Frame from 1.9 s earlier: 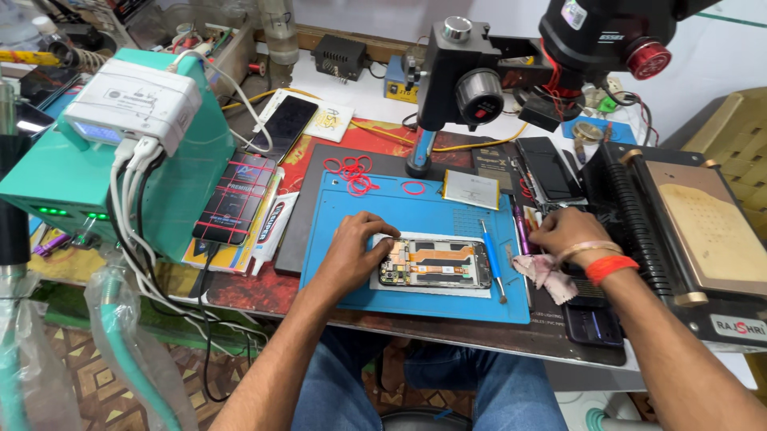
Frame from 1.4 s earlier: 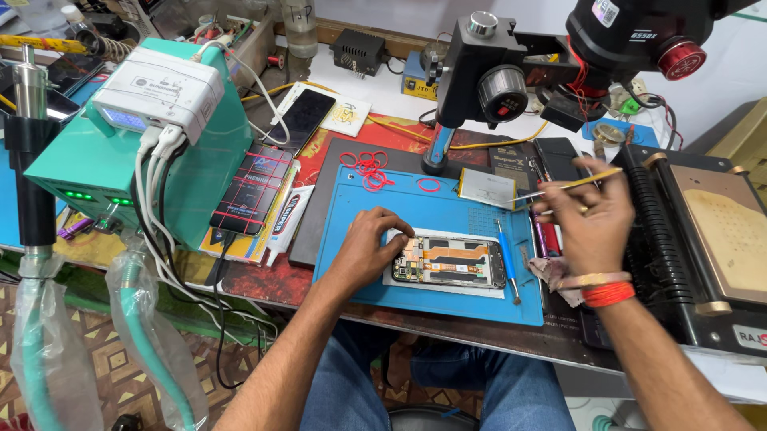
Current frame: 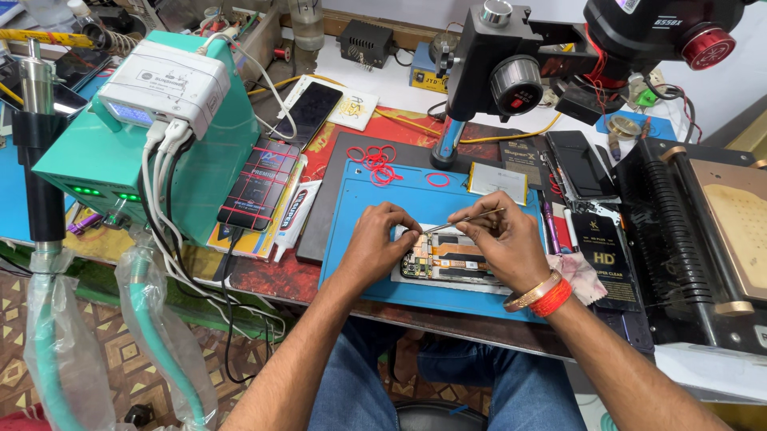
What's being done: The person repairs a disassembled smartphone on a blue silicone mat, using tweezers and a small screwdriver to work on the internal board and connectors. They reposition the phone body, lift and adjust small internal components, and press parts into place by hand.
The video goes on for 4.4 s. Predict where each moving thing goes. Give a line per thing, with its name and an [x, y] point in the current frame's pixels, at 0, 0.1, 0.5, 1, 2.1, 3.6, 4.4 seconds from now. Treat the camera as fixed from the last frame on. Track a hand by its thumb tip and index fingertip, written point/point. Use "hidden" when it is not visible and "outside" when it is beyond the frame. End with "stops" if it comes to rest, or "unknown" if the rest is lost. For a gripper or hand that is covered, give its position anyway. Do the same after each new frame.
left hand: [415, 236]/[417, 232] [415, 236]/[417, 232] [415, 228]/[409, 215] stops
right hand: [463, 225]/[472, 216] [464, 223]/[471, 214] [462, 219]/[472, 205] [456, 216]/[466, 202] stops

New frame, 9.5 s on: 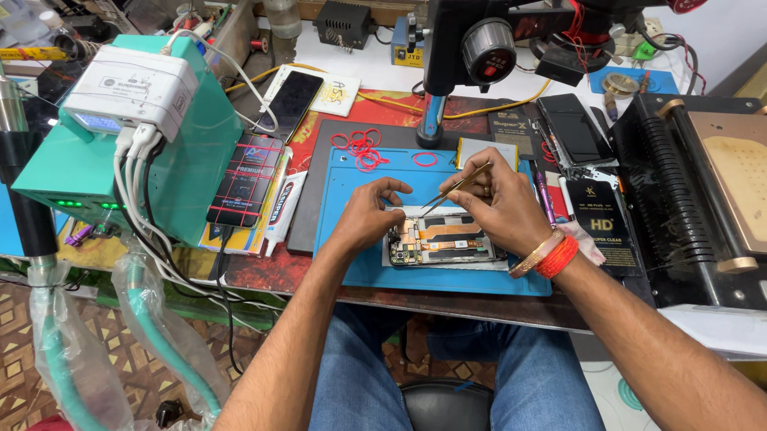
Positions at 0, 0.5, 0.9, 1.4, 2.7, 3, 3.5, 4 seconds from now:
brass-colored tweezers: [457, 187] [463, 186] [466, 179] [538, 165] [522, 199] stops
silver phone battery: [488, 152] [488, 152] [488, 152] [488, 152] [483, 156] [486, 140] [494, 150] [459, 214]
left hand: [401, 219]/[408, 191] [404, 217]/[409, 192] [402, 220]/[407, 195] [415, 281]/[411, 201] [418, 272]/[413, 203] [419, 271]/[417, 206] [441, 222]/[435, 204] [432, 202]/[431, 196]
right hand: [455, 192]/[468, 175] [458, 191]/[470, 174] [460, 185]/[474, 165] [522, 159]/[517, 145] [489, 180]/[473, 140] [502, 144]/[498, 137] [525, 148]/[523, 133] [480, 202]/[471, 193]

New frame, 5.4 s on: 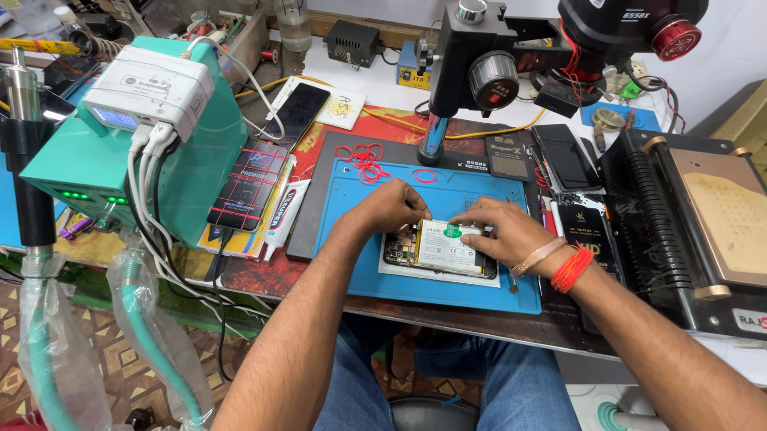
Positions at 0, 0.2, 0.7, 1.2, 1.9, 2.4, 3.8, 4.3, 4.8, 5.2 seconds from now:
left hand: [424, 220]/[431, 218] [421, 220]/[429, 220] [428, 223]/[427, 218] [428, 224]/[426, 222] [426, 242]/[435, 228] [432, 272]/[435, 235] [419, 281]/[408, 198] [422, 275]/[414, 230] [422, 274]/[406, 217] [421, 273]/[404, 219]
right hand: [462, 243]/[453, 224] [460, 249]/[452, 226] [460, 251]/[451, 229] [459, 250]/[453, 240] [450, 275]/[452, 247] [457, 275]/[450, 241] [433, 269]/[424, 229] [432, 256]/[424, 229] [429, 261]/[418, 235] [420, 257]/[421, 235]

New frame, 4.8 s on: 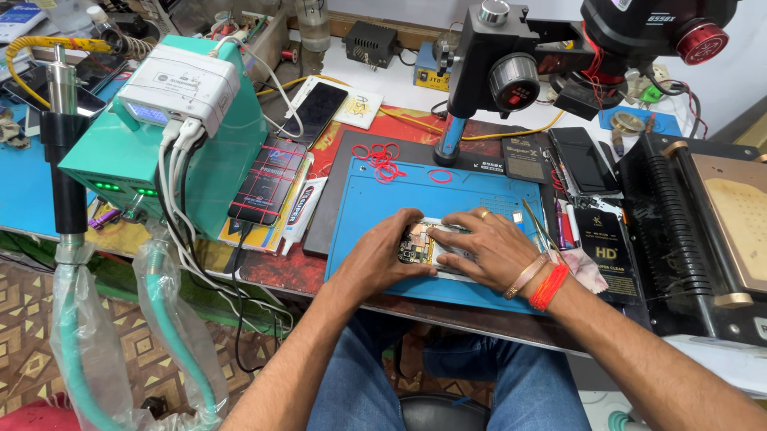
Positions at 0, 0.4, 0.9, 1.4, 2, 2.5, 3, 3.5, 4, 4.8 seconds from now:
left hand: [434, 274]/[420, 216] [433, 273]/[418, 218] [422, 248]/[416, 212] [418, 233]/[410, 198] [415, 230]/[416, 196] [418, 229]/[418, 191] [420, 231]/[415, 193] [421, 228]/[420, 190] [422, 231]/[418, 192] [426, 233]/[428, 201]
right hand: [441, 261]/[431, 235] [433, 257]/[434, 235] [444, 244]/[435, 230] [448, 250]/[427, 231] [444, 240]/[415, 231] [443, 230]/[403, 231] [443, 225]/[405, 227] [442, 236]/[413, 222] [442, 237]/[417, 225] [450, 237]/[427, 229]

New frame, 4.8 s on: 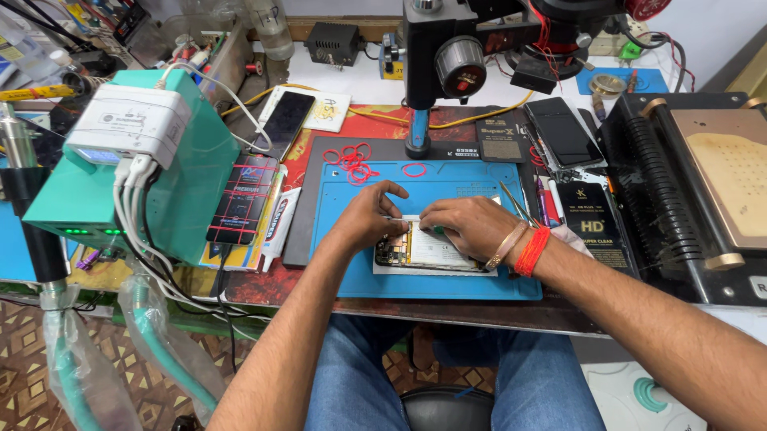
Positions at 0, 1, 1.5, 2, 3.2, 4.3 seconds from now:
right hand: [438, 229]/[414, 224] [441, 228]/[414, 224] [442, 229]/[414, 224] [445, 232]/[415, 226] [441, 238]/[414, 225] [404, 240]/[403, 227]

